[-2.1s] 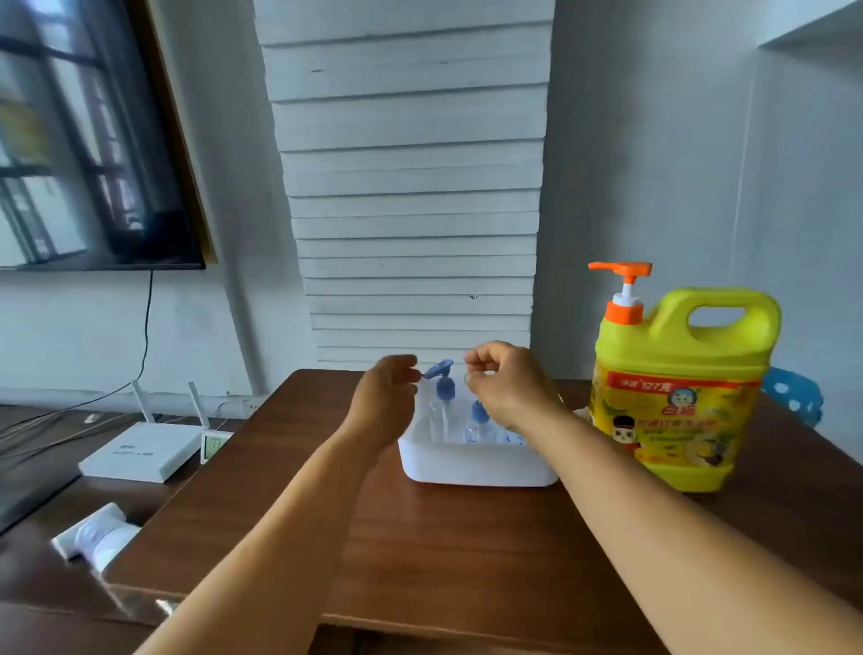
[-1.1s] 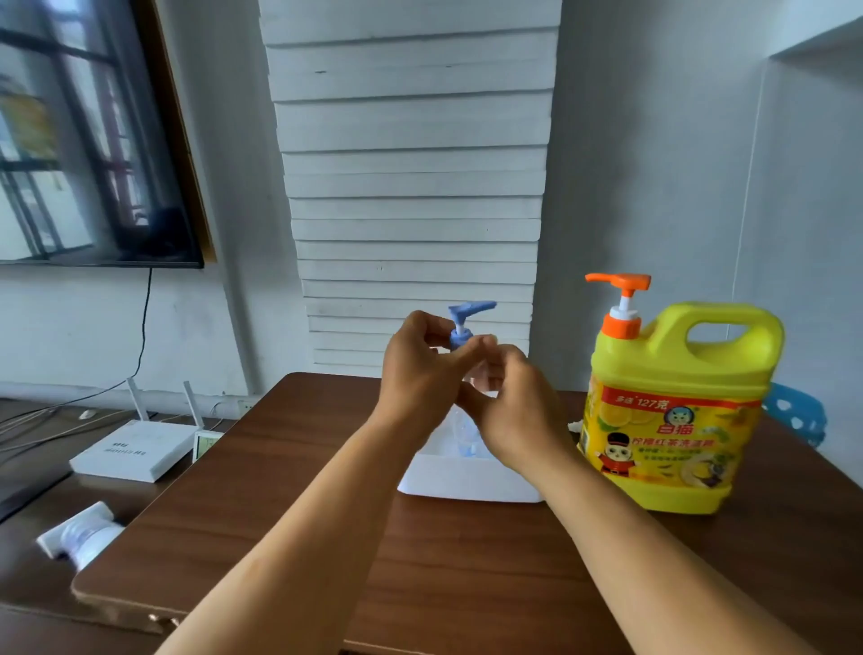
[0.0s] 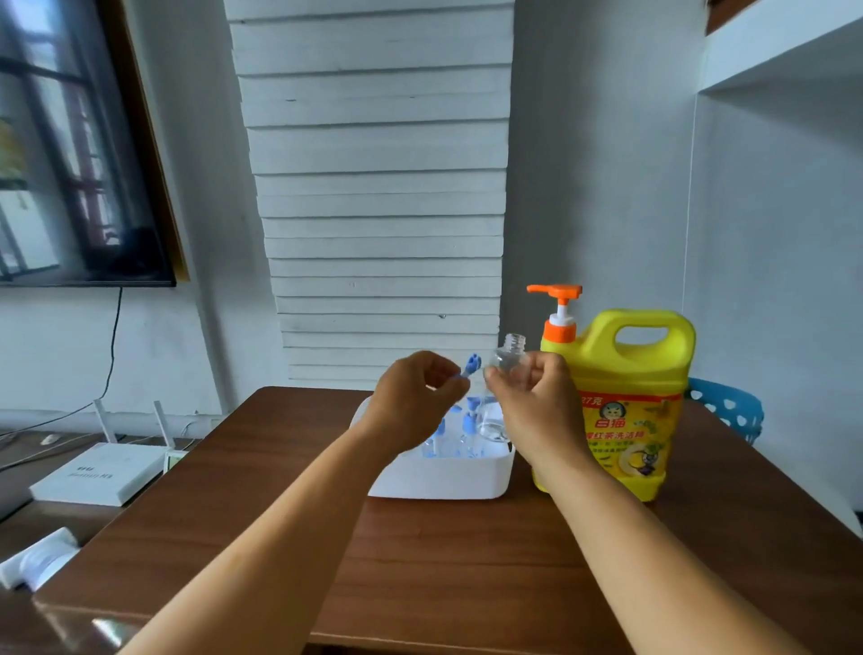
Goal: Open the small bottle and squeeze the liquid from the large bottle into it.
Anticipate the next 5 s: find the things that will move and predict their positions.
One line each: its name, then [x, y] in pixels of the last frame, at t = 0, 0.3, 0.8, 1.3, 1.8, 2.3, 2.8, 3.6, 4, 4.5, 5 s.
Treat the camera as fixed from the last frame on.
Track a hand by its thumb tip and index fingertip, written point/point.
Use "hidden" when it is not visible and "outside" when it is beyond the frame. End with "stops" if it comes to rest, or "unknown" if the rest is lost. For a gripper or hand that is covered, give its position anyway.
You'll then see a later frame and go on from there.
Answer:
small clear plastic bottle: [504, 378] [497, 398] [493, 446] [484, 408] [504, 344] [511, 309] stops
blue pump head with tube: [468, 369] [489, 476] [470, 524] [456, 533] stops
left hand: [464, 377]/[459, 375] [480, 480]/[476, 471] [467, 529]/[464, 509] [494, 404]/[492, 392] [522, 331]/[513, 328] [529, 307]/[527, 294] [533, 310]/[524, 297] stops
right hand: [488, 363]/[514, 353] [481, 386]/[508, 375] [474, 434]/[496, 416] [472, 369]/[485, 386] [551, 290]/[550, 278] [547, 275]/[543, 286] [546, 281]/[543, 278] [545, 289]/[543, 286] stops

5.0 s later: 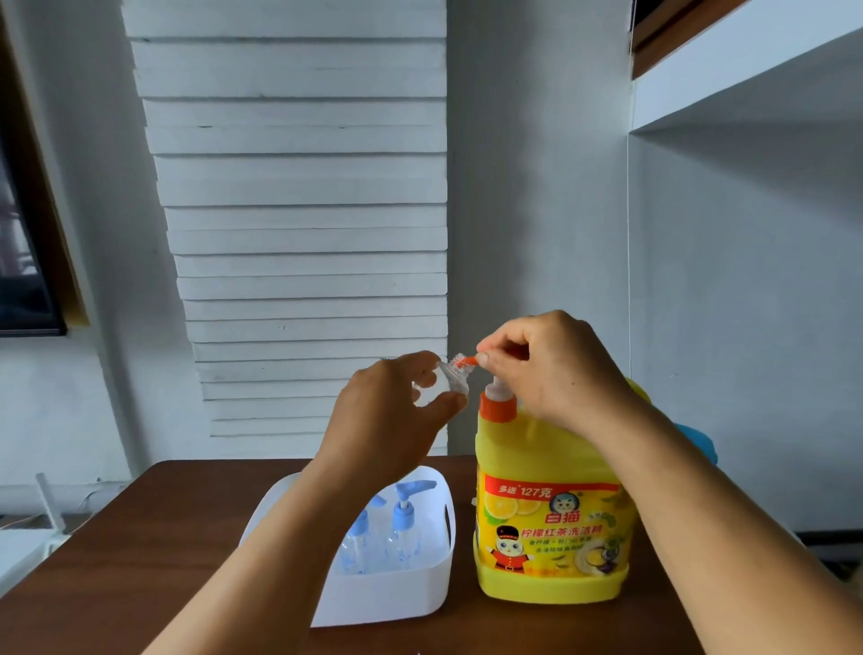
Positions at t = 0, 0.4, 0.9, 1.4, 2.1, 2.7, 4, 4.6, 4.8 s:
small clear plastic bottle: [438, 384] [438, 397] [437, 400] [436, 396] [437, 401] [435, 404] [436, 390] stops
left hand: [467, 385]/[450, 367] [465, 400]/[450, 378] [464, 401]/[450, 383] [465, 397]/[450, 384] [464, 403]/[450, 386] [465, 405]/[451, 389] [465, 389]/[454, 374] [466, 389]/[453, 377] [464, 396]/[452, 384]
right hand: [479, 346]/[476, 351] [477, 359]/[477, 365] [478, 357]/[477, 365] [480, 357]/[480, 364] [480, 361]/[478, 369] [480, 362]/[477, 369] [481, 349]/[479, 352] stops

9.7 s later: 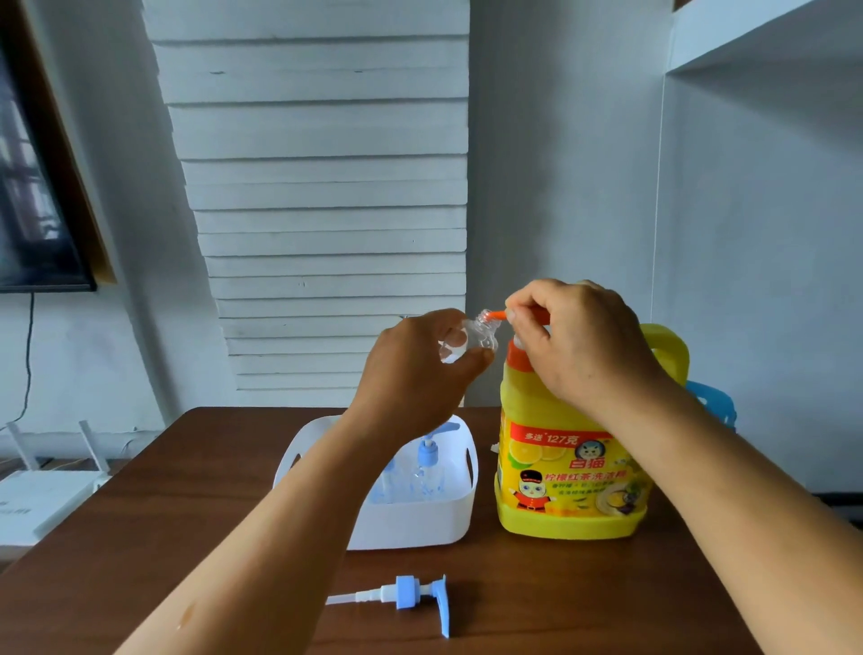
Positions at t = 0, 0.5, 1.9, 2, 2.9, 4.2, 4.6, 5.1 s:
small clear plastic bottle: [461, 342] [462, 348] [463, 334] [463, 337] [467, 347] [466, 339] [467, 356] [467, 358]
left hand: [490, 341]/[479, 333] [492, 346]/[481, 340] [494, 332]/[481, 324] [494, 336]/[481, 331] [497, 339]/[484, 334] [498, 334]/[486, 324] [494, 351]/[482, 347] [493, 354]/[481, 351]

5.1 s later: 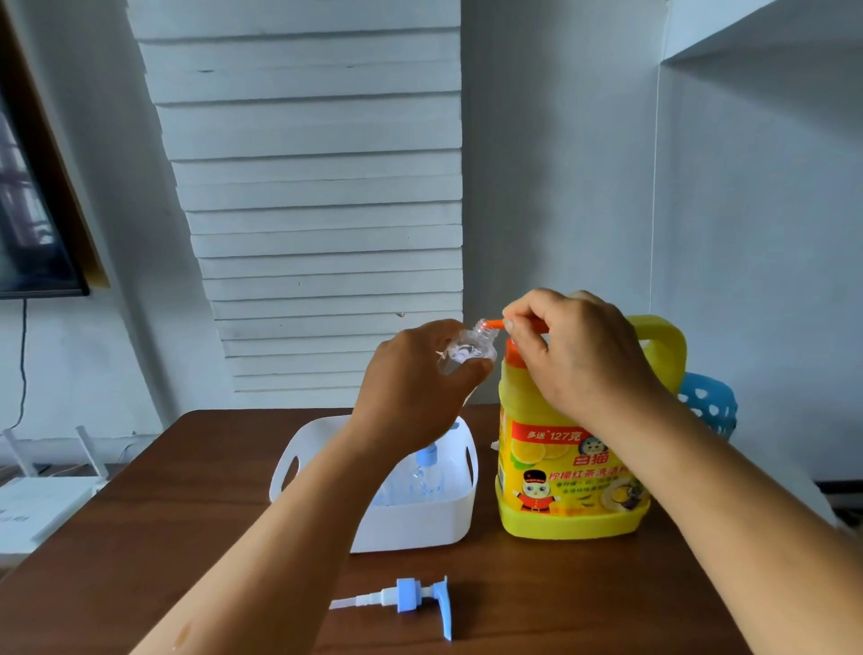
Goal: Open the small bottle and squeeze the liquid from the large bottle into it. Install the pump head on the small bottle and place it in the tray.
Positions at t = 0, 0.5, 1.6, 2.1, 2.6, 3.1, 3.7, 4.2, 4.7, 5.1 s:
small clear plastic bottle: [464, 355] [466, 353] [468, 346] [474, 355] [480, 367] [464, 368] [390, 399] [296, 538] [291, 597] [297, 596]
left hand: [490, 351]/[478, 348] [493, 349]/[480, 342] [495, 334]/[485, 328] [500, 338]/[482, 321] [510, 349]/[469, 329] [492, 346]/[455, 330] [416, 375]/[381, 357] [323, 506]/[291, 479] [317, 564]/[284, 527] [318, 568]/[287, 525]
right hand: [508, 309]/[505, 314] [510, 304]/[505, 303] [512, 291]/[509, 287] [511, 286]/[508, 287] [511, 284]/[506, 284] [502, 292]/[504, 275] [420, 332]/[414, 307] [358, 508]/[349, 480] [408, 604]/[400, 574] [383, 594]/[388, 561]

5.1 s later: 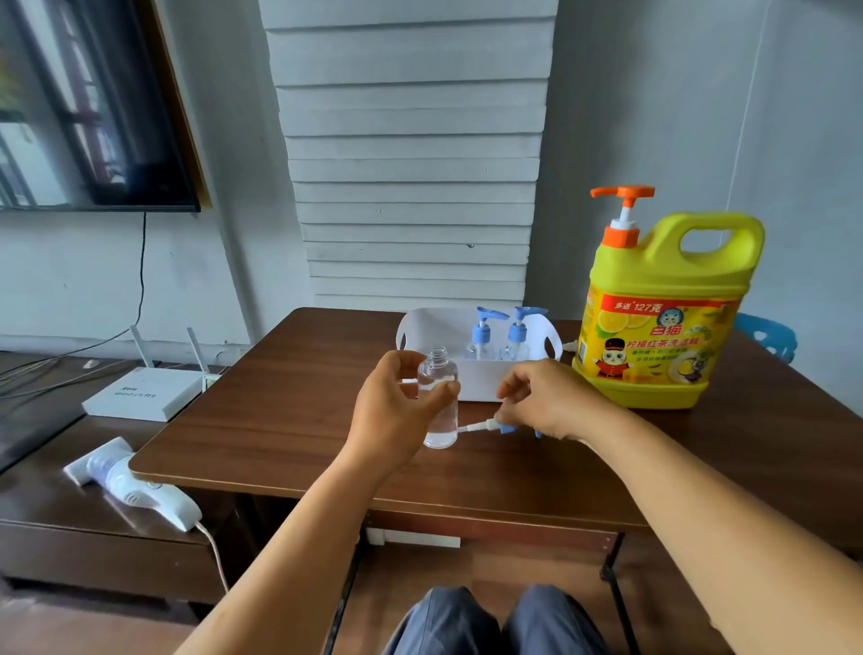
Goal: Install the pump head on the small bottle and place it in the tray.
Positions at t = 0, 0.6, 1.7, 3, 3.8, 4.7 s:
small clear plastic bottle: [438, 398] [438, 403] [446, 396] [446, 397] [447, 398] [436, 297]
blue pump head with tube: [504, 424] [512, 339] [475, 262] [445, 338] [446, 344] [437, 251]
left hand: [456, 379]/[428, 354] [455, 383]/[430, 358] [463, 381]/[441, 356] [464, 383]/[440, 356] [465, 384]/[443, 359] [451, 280]/[437, 267]
right hand: [492, 416]/[493, 396] [487, 344]/[499, 343] [459, 266]/[467, 255] [435, 345]/[438, 341] [437, 351]/[440, 346] [484, 335]/[474, 339]

